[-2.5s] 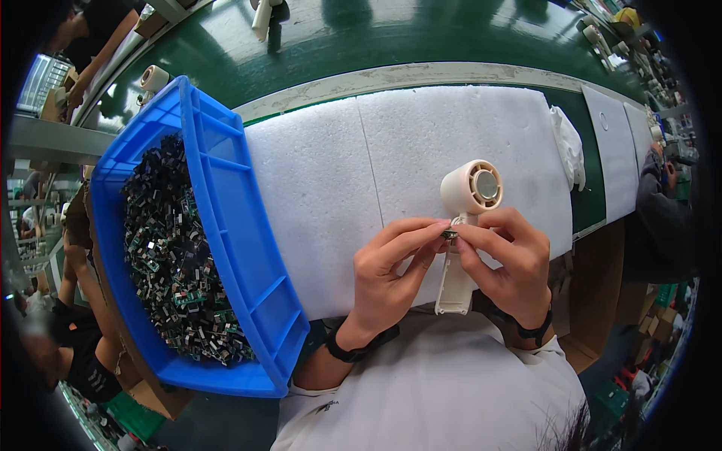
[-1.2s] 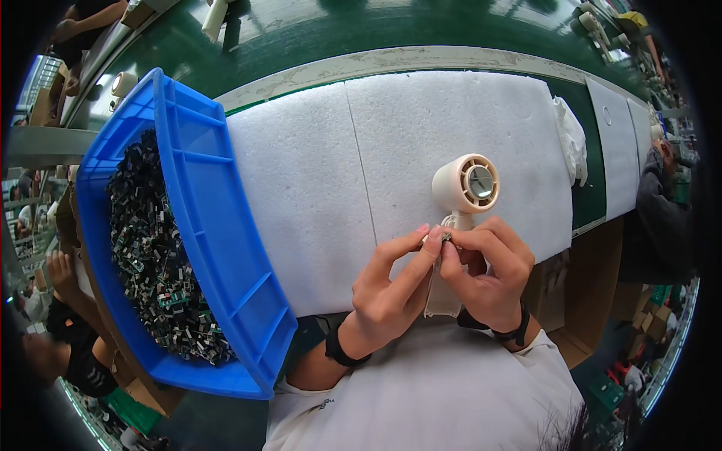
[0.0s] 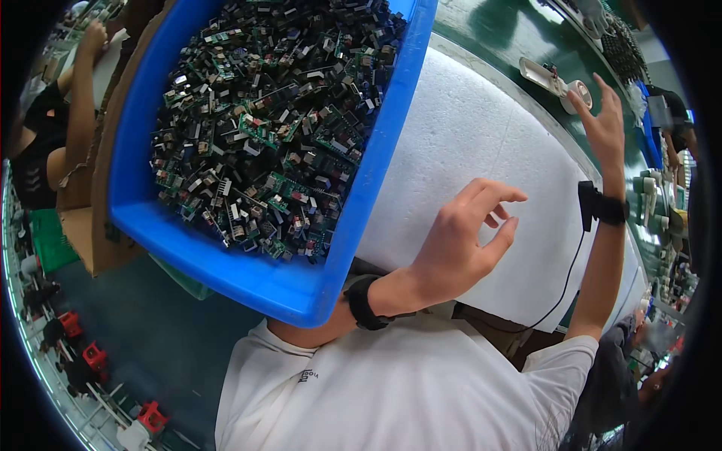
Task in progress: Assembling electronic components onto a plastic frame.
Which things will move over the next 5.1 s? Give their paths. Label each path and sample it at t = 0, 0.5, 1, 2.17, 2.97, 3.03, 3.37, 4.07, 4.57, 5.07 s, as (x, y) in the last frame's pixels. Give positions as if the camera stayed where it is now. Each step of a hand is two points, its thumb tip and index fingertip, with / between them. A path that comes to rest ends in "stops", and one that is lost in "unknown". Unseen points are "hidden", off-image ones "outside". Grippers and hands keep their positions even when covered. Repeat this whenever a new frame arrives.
right hand: (572, 90)/(591, 73) (611, 179)/(629, 122) (524, 155)/(531, 100) (515, 192)/(537, 127) (511, 218)/(530, 137) (512, 219)/(529, 138) (482, 180)/(506, 95) (449, 165)/(480, 71) (454, 189)/(477, 99) (528, 271)/(446, 73)

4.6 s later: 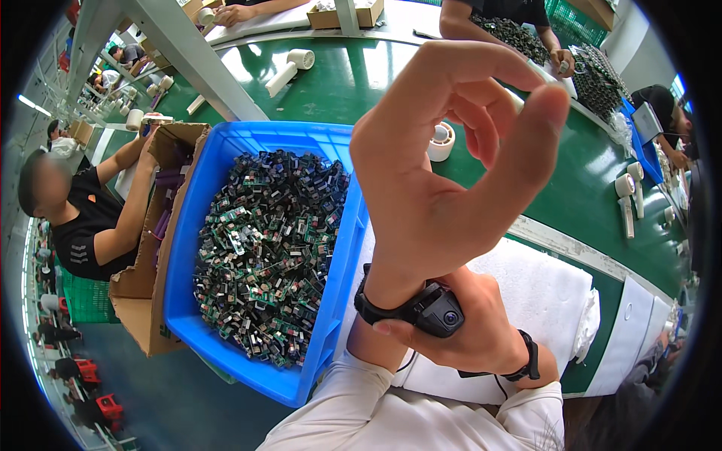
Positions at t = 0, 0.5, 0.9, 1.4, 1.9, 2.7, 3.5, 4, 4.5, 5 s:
left hand: (552, 113)/(526, 73) (230, 87)/(374, 82) (355, 78)/(385, 171) (379, 216)/(367, 215) (361, 302)/(367, 288) (456, 331)/(393, 342) (441, 184)/(438, 284) (374, 82)/(439, 196) (416, 79)/(459, 188) (447, 96)/(459, 115)
right hand: (387, 331)/(407, 267) (416, 385)/(378, 259) (414, 395)/(357, 303) (403, 394)/(362, 307) (427, 377)/(388, 299) (405, 381)/(382, 331) (409, 388)/(381, 325) (425, 386)/(381, 312) (417, 381)/(369, 306) (437, 282)/(401, 244)

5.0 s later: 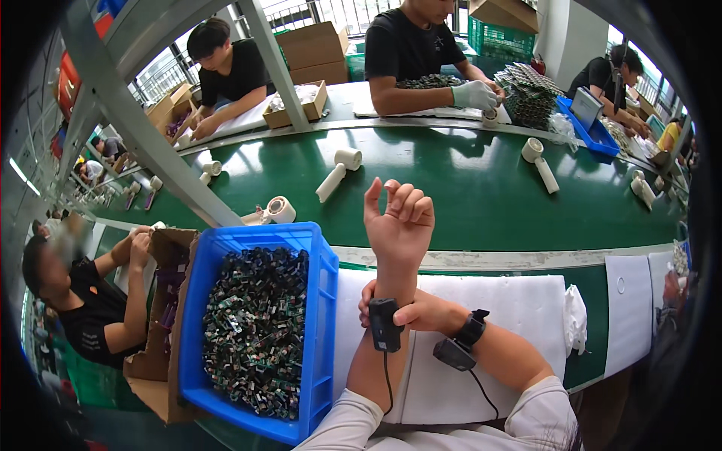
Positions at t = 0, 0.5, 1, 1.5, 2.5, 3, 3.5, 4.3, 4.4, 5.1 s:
cream handheld fan frame: (538, 162) (538, 162) (538, 162) (538, 162) (504, 159) (475, 181) (449, 188) (433, 198) stops
left hand: (372, 179)/(383, 193) (387, 182)/(395, 196) (386, 183)/(390, 194) (384, 180)/(391, 196) (481, 445)/(478, 441) (257, 379)/(233, 312) (257, 358)/(245, 292) (270, 360)/(258, 298) (270, 362)/(258, 300) (260, 355)/(253, 313)
right hand: (394, 327)/(364, 305) (395, 315)/(368, 299) (383, 314)/(363, 297) (386, 323)/(362, 302) (498, 165)/(497, 175) (473, 174)/(466, 183) (466, 188)/(455, 196) (466, 194)/(453, 202) (466, 192)/(453, 200) (459, 192)/(447, 200)

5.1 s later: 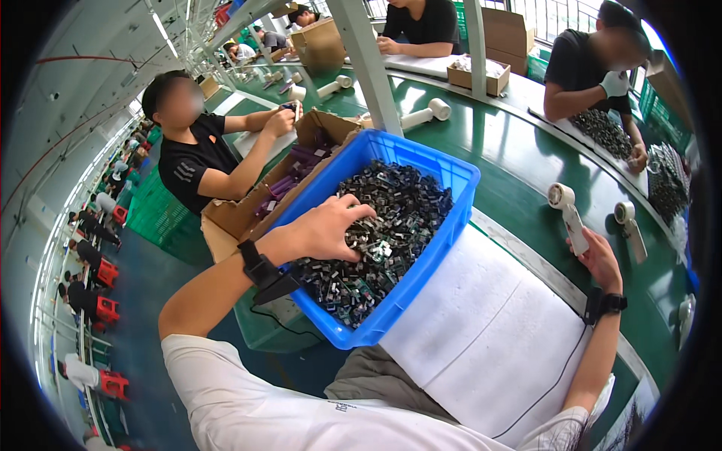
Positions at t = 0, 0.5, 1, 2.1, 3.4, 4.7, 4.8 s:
cream handheld fan frame: (569, 214) (569, 218) (569, 219) (585, 208) (565, 337) stops
handful of small green circuit boards: (357, 233) (353, 231) (347, 215) (500, 306) (490, 302) stops
left hand: (355, 257)/(374, 219) (353, 257)/(367, 223) (357, 243)/(367, 205) (503, 327)/(515, 299) (533, 345)/(537, 341) (519, 353)/(526, 343) (516, 360)/(525, 349)
right hand: (588, 227)/(574, 229) (588, 229)/(574, 231) (586, 231)/(573, 233) (590, 228)/(574, 224) (516, 361)/(525, 347) stops

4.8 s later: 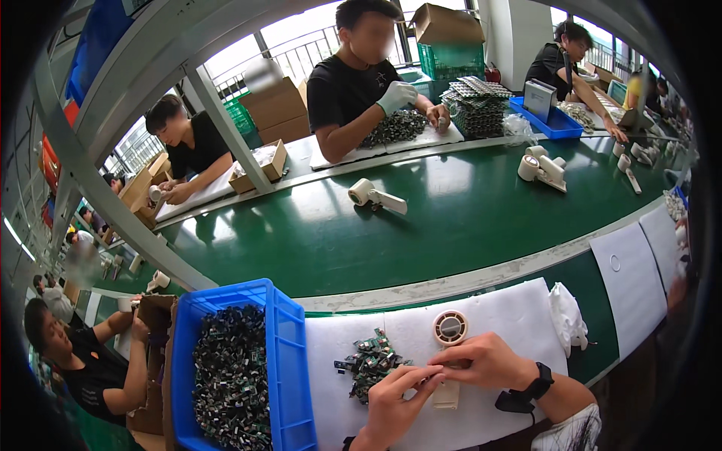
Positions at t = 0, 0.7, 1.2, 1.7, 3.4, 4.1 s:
cream handheld fan frame: (449, 343) (451, 343) (454, 352) (455, 355) (453, 361) (452, 364)
left hand: (439, 378)/(437, 365) (425, 377)/(423, 352) (423, 379)/(427, 359) (425, 383)/(429, 364) (426, 387)/(428, 370) (424, 391)/(428, 370)
right hand: (441, 374)/(434, 364) (446, 365)/(440, 360) (445, 373)/(442, 366) (448, 376)/(446, 369) (455, 398)/(440, 393) (452, 408)/(438, 400)

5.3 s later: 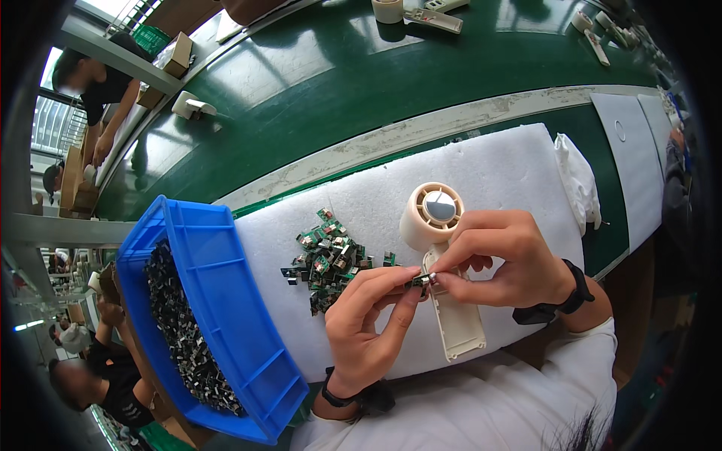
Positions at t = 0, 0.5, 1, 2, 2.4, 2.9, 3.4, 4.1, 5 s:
cream handheld fan frame: (440, 250) (436, 250) (435, 245) (352, 107) (260, 97) stops
cream handheld fan frame: (408, 15) (408, 15) (408, 15) (408, 15) (367, 17) (340, 33) (402, 41) (455, 247) (453, 239)
left hand: (413, 296)/(412, 268) (406, 293)/(413, 272) (402, 292)/(411, 269) (401, 296)/(400, 271) (408, 292)/(413, 272) (407, 286)/(410, 262) (412, 287)/(416, 258) (414, 279)/(412, 260) (399, 288)/(393, 267)
right hand: (446, 286)/(440, 278) (437, 281)/(436, 274) (426, 283)/(426, 272) (406, 67)/(409, 49) (386, 16)/outside (372, 43)/(379, 51) (459, 63)/(471, 78) (446, 304)/(446, 277) (438, 272)/(436, 261)

